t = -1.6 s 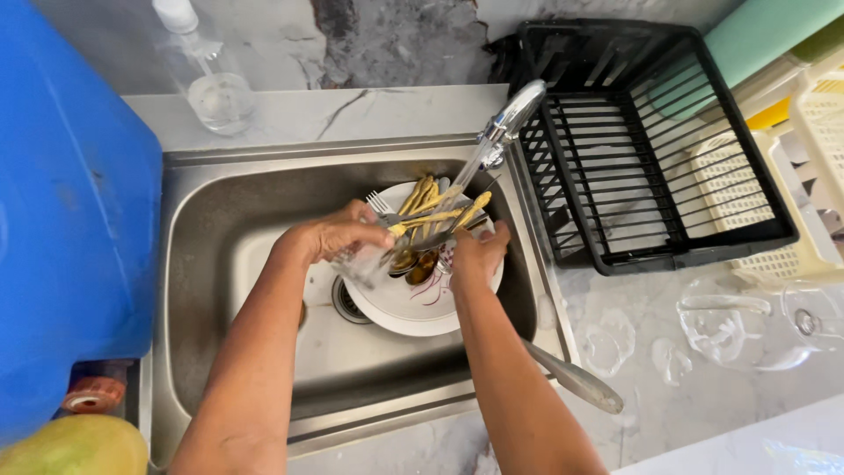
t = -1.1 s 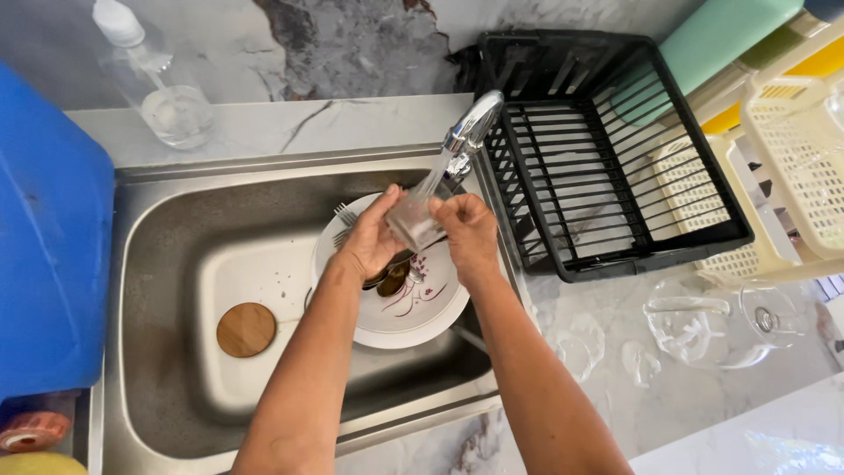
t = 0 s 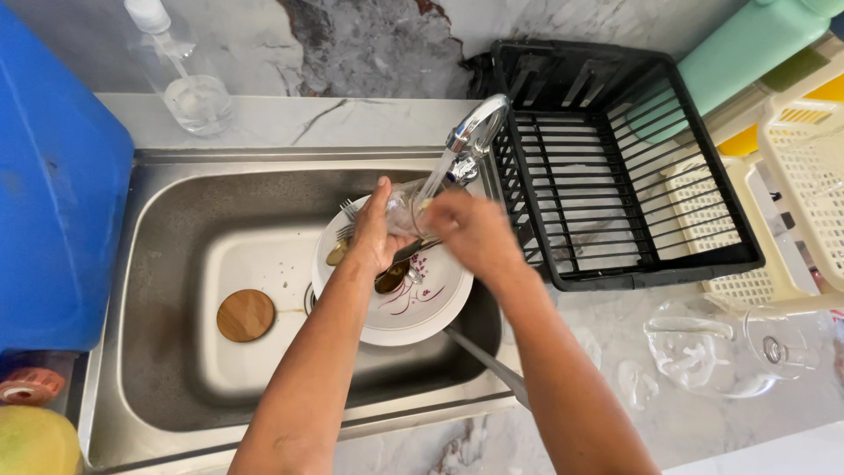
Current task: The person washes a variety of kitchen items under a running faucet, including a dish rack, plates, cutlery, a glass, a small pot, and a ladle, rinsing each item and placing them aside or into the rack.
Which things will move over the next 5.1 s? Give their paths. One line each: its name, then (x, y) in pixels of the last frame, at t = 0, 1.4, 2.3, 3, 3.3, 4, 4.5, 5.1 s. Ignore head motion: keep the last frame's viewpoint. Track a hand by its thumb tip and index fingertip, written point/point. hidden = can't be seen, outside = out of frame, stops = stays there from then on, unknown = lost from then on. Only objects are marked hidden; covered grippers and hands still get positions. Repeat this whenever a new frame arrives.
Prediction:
left hand: (387, 178)/(396, 186) (387, 182)/(392, 193) (400, 181)/(405, 191) (431, 195)/(424, 190) (396, 171)/(409, 181) (406, 163)/(422, 172) (410, 185)/(424, 197) (423, 182)/(404, 172)
right hand: (426, 223)/(426, 210) (461, 155)/(473, 154) (391, 236)/(382, 216) (461, 175)/(448, 181) (417, 189)/(443, 182) (404, 243)/(389, 200) (431, 184)/(438, 203) (438, 187)/(451, 172)

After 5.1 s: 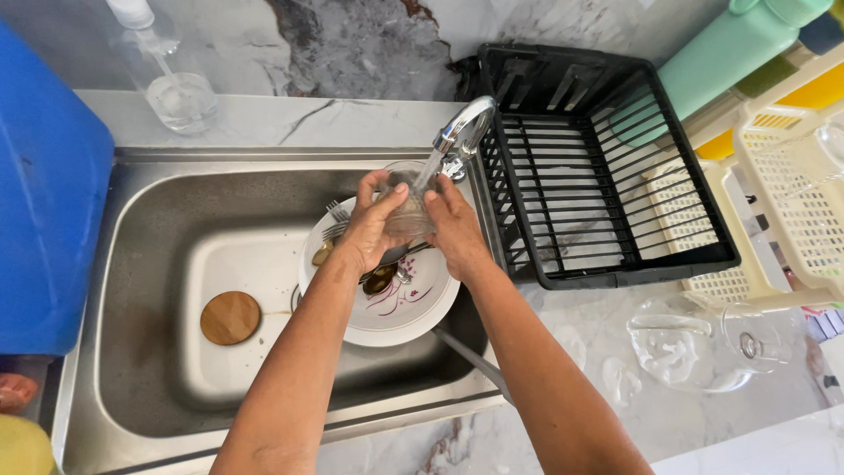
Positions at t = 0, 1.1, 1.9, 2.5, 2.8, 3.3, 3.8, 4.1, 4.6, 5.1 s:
clear drinking glass: (407, 201) (731, 187) (822, 210) outside outside outside outside outside (831, 214) (567, 229)
clear glass pitcher: (702, 343) (702, 343) (702, 343) (702, 343) (734, 355) (376, 247) (344, 249) (340, 253) (354, 247) (354, 243)
left hand: (409, 183)/(390, 172) (393, 197)/(397, 196) (396, 234)/(398, 226) (401, 260)/(406, 252) (427, 440)/(440, 403) (326, 292)/(317, 224) (290, 228)/(278, 269) (294, 233)/(274, 270) (307, 229)/(281, 269) (301, 228)/(289, 264)
right hand: (423, 188)/(437, 172) (695, 218)/(750, 144) unknown

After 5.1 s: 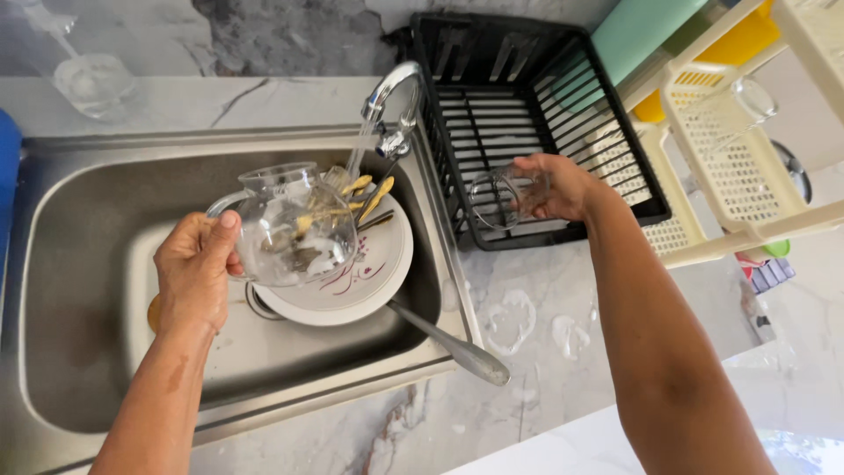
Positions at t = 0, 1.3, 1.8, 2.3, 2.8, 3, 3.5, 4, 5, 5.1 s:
clear drinking glass: (508, 197) (483, 186) stops
clear glass pitcher: (295, 227) (309, 221) (315, 221) (315, 222) (326, 201) (317, 191) (308, 179) (343, 190) stops
left hand: (231, 213)/(222, 252) (239, 219)/(238, 242) (252, 218)/(248, 243) (254, 216)/(253, 241) (281, 187)/(282, 212) (272, 183)/(276, 212) (282, 178)/(289, 195) (298, 191)/(315, 209) (295, 181)/(284, 175) (310, 182)/(295, 179)
right hand: (516, 162)/(514, 174) (552, 407)/(554, 373) (506, 314)/(539, 286) (432, 334)/(439, 291) (386, 229)/(381, 201) (374, 180)/(368, 158) (364, 137)/(354, 135) (330, 206)/(373, 145) (343, 182)/(361, 189) (344, 182)/(363, 191)

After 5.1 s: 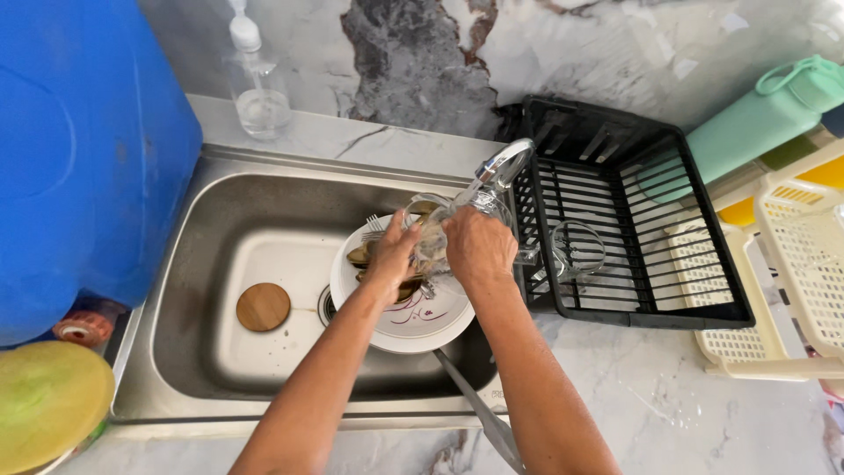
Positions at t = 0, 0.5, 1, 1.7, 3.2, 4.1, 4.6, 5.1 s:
clear glass pitcher: (442, 235) (445, 234) (408, 220) (428, 226) (528, 178) (636, 242) stops
left hand: (422, 220)/(403, 214) (413, 224)/(428, 217) (392, 217)/(361, 180) (388, 198)/(400, 215) (365, 257)/(333, 182) (587, 294)/(588, 298) (379, 256)/(378, 233) (392, 258)/(398, 245)
right hand: (448, 225)/(460, 235) (442, 227)/(455, 239) (460, 203)/(454, 222) (451, 202)/(449, 218) (621, 176)/(609, 208) (640, 236)/(649, 259) (435, 280)/(418, 271) (425, 277)/(423, 265)

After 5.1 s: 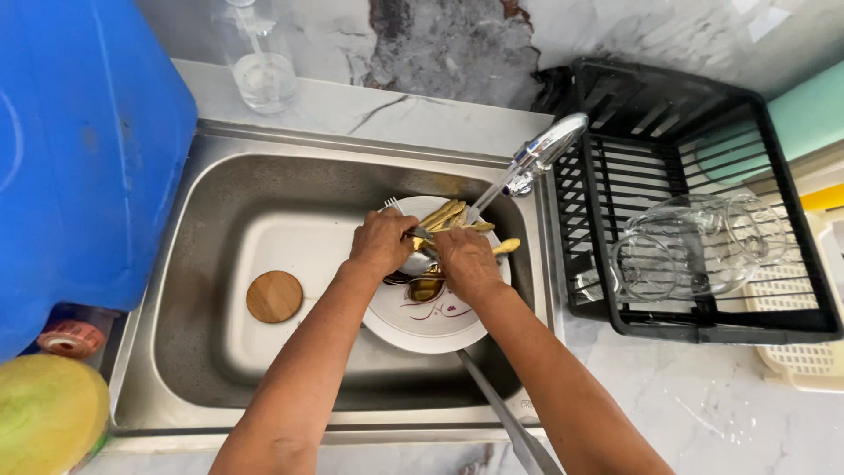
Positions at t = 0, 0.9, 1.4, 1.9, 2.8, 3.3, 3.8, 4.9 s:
large silver spoon: (419, 261) (486, 223) (484, 253) (724, 230) (671, 231) stops
gold spoon and silver fork: hidden hidden hidden (437, 239) (451, 226) (459, 245) (439, 234) (481, 239)
left hand: (410, 242)/(417, 227) (485, 205)/(484, 176) (499, 187)/(498, 197) (407, 223)/(414, 214) (434, 221)/(434, 218) (398, 251)/(419, 229) (429, 228)/(432, 222) (464, 198)/(465, 188)
right hand: (445, 262)/(443, 250) (477, 230)/(473, 232) (480, 244)/(476, 247) (723, 232)/(731, 217) (524, 236)/(518, 208) (456, 204)/(442, 230) (445, 229)/(450, 225) (474, 232)/(471, 230)

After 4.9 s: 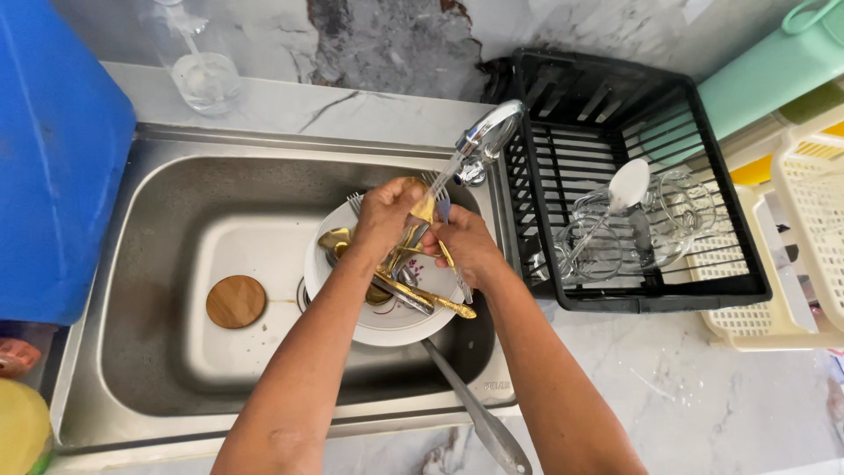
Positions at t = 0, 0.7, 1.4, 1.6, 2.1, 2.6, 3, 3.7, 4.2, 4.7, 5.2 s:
gold spoon and silver fork: (438, 231) (684, 194) (650, 222) (636, 235) stops
bunch of gold and silver spoons: (396, 288) (396, 288) (398, 282) (396, 279) (405, 252) (431, 243) (426, 209) (471, 261) (666, 228) (664, 238) (664, 238)
left hand: (418, 191)/(420, 182) (439, 212)/(446, 209) (342, 265)/(365, 246) (345, 265)/(364, 254) (368, 231)/(365, 172) (379, 231)/(378, 220) (411, 217)/(412, 195) (377, 199)/(386, 200) (380, 249)/(387, 242) (374, 254)/(383, 225) (362, 267)/(352, 243)
right hand: (431, 225)/(428, 223) (668, 175)/(672, 174) (651, 235)/(706, 201) (610, 222)/(647, 175) (390, 240)/(387, 233) (425, 215)/(421, 218) (417, 202)/(435, 217) (471, 270)/(468, 237) (658, 222)/(719, 199) (585, 249)/(585, 229) (429, 254)/(421, 248)

